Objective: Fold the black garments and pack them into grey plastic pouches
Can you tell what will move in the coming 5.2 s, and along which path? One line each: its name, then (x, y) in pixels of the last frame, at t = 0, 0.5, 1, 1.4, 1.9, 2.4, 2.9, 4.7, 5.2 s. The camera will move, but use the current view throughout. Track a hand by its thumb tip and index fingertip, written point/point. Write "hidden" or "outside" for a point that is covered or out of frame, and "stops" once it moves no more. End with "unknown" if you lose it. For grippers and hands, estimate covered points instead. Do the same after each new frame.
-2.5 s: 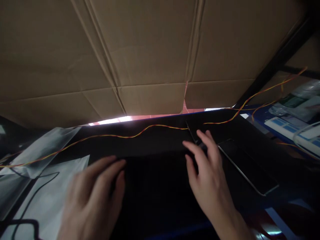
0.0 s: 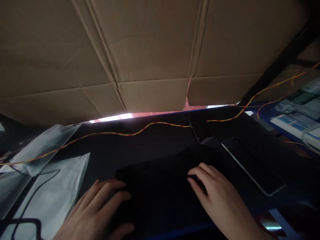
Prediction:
black garment: (158, 193) (159, 189) (164, 186) (172, 186) (160, 180) (162, 188) (161, 192) (170, 190) (175, 181)
right hand: (197, 175)/(188, 176) (195, 174)/(189, 162) (178, 174)/(171, 168) (218, 169)/(223, 170) (167, 192)/(156, 186) (190, 176)/(194, 175) (175, 195)/(167, 182) (167, 210)/(158, 180) (151, 213)/(142, 201)

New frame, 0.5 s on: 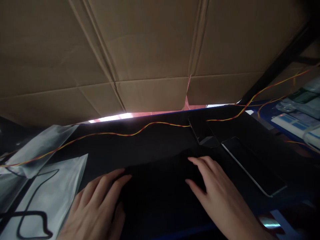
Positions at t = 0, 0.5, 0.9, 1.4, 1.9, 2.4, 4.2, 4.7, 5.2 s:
grey translucent plastic pouch: (49, 197) (49, 197) (49, 197) (49, 197) (49, 197) (49, 197) hidden hidden (131, 199)
black garment: (158, 192) (163, 188) (171, 188) (159, 183) (161, 191) (159, 196) (169, 193) (174, 183) (174, 185)
right hand: (194, 175)/(189, 163) (178, 176)/(170, 170) (218, 170)/(224, 170) (166, 195)/(155, 189) (189, 178)/(193, 176) (174, 198)/(166, 185) (166, 212)/(157, 181) (149, 216)/(140, 204) (164, 215)/(153, 189)

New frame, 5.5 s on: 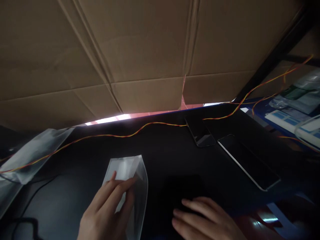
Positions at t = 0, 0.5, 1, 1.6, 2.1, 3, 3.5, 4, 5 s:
grey translucent plastic pouch: (126, 197) (139, 193) (142, 196) (147, 194) (153, 199) (147, 203) (148, 199) (149, 196) (149, 199)
black garment: (181, 200) (164, 200) (157, 204) hidden hidden hidden hidden hidden hidden
left hand: (127, 196)/(137, 187) (141, 187)/(142, 178) (142, 196)/(149, 173) (156, 207)/(153, 171) (169, 238)/(166, 180) outside/(154, 177) outside/(153, 176) (144, 232)/(160, 220) unknown
right hand: (185, 231)/(173, 216) (155, 220)/(150, 200) (151, 230)/(142, 208) (138, 208)/(127, 183) (138, 215)/(129, 202) (168, 209)/(158, 185) (166, 192)/(158, 168) (170, 191)/(165, 169) (189, 167)/(187, 174)

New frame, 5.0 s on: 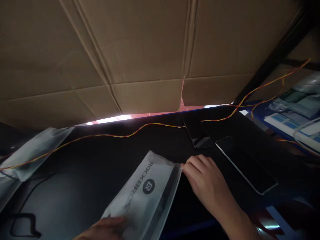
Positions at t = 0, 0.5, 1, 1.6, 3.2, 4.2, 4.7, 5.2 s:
grey translucent plastic pouch: (142, 199) (127, 177) (41, 197) (41, 197) (136, 192) (137, 202) (140, 204) (137, 203)
right hand: (185, 168)/(183, 176) (186, 176)/(175, 172) (181, 178)/(173, 174) (168, 185)/(163, 164) (171, 184)/(163, 166) (156, 216)/(159, 227) (166, 208)/(163, 221) (167, 203)/(159, 201)

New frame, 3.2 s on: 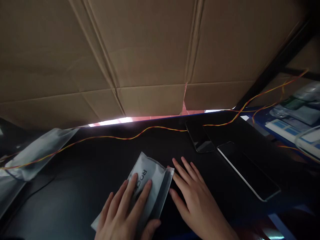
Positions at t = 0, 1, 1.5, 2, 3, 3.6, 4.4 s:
grey translucent plastic pouch: (140, 195) (142, 205) (145, 205) (143, 204) (59, 198) (56, 194) (56, 194)
black garment: hidden hidden hidden hidden (157, 195) (160, 192) (152, 187)
left hand: (147, 212)/(149, 184) (149, 190)/(156, 167) (150, 187)/(143, 163) (147, 184)/(143, 162) (90, 205)/(100, 178) (130, 202)/(136, 176) (142, 194)/(141, 167)
right hand: (173, 188)/(166, 170) (159, 220)/(161, 232) (169, 213)/(166, 225) (170, 207)/(162, 205) (184, 202)/(171, 178) (185, 187)/(188, 163) (167, 203)/(158, 196)

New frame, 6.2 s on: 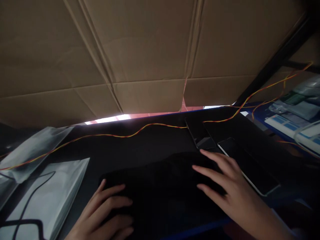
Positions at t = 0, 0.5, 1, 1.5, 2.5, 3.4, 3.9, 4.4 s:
black garment: (162, 192) (162, 191) (160, 187) (158, 188) (155, 187) (150, 190) (155, 185) (160, 181)
right hand: (201, 180)/(194, 169) (186, 144)/(186, 146) (185, 175)/(178, 161) (182, 168)/(175, 168) (169, 179)/(162, 157) (190, 149)/(181, 151) unknown

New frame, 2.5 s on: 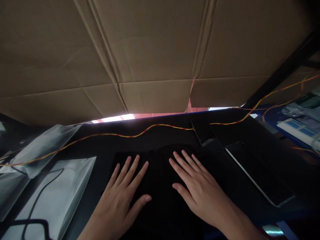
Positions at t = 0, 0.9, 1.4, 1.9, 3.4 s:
black garment: (161, 190) (156, 193) (162, 188) (166, 184) (154, 192)
left hand: (148, 195)/(149, 166) (116, 166)/(126, 162) unknown
right hand: (176, 183)/(169, 160) (199, 153)/(189, 155) unknown

